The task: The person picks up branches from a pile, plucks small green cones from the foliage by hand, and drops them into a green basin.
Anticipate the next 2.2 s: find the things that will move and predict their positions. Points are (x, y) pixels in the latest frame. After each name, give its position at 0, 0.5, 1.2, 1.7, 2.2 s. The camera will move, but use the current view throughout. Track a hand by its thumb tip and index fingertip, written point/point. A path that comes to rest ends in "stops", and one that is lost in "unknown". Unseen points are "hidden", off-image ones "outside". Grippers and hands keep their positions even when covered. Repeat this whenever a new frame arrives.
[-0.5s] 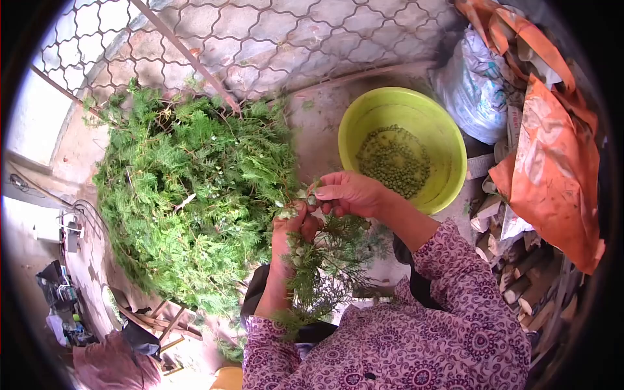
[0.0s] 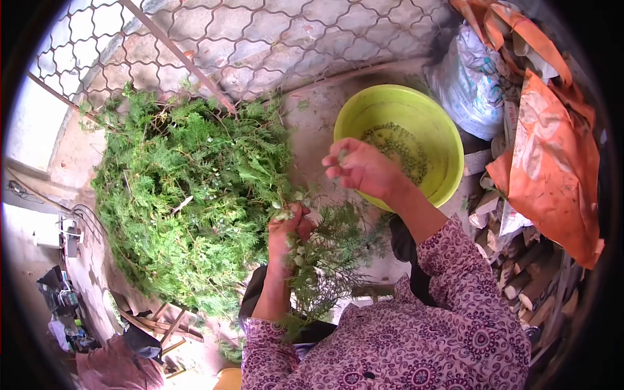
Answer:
handful of small green cones: (342, 157) (329, 185) hidden hidden hidden
left hand: (297, 206)/(305, 211) (309, 206)/(316, 212) (303, 205)/(310, 209) (297, 204)/(306, 207) (308, 203)/(316, 203)
right hand: (343, 149)/(342, 149) (316, 197)/(316, 192) (313, 198)/(316, 202) (345, 169)/(345, 147) (320, 189)/(321, 185)

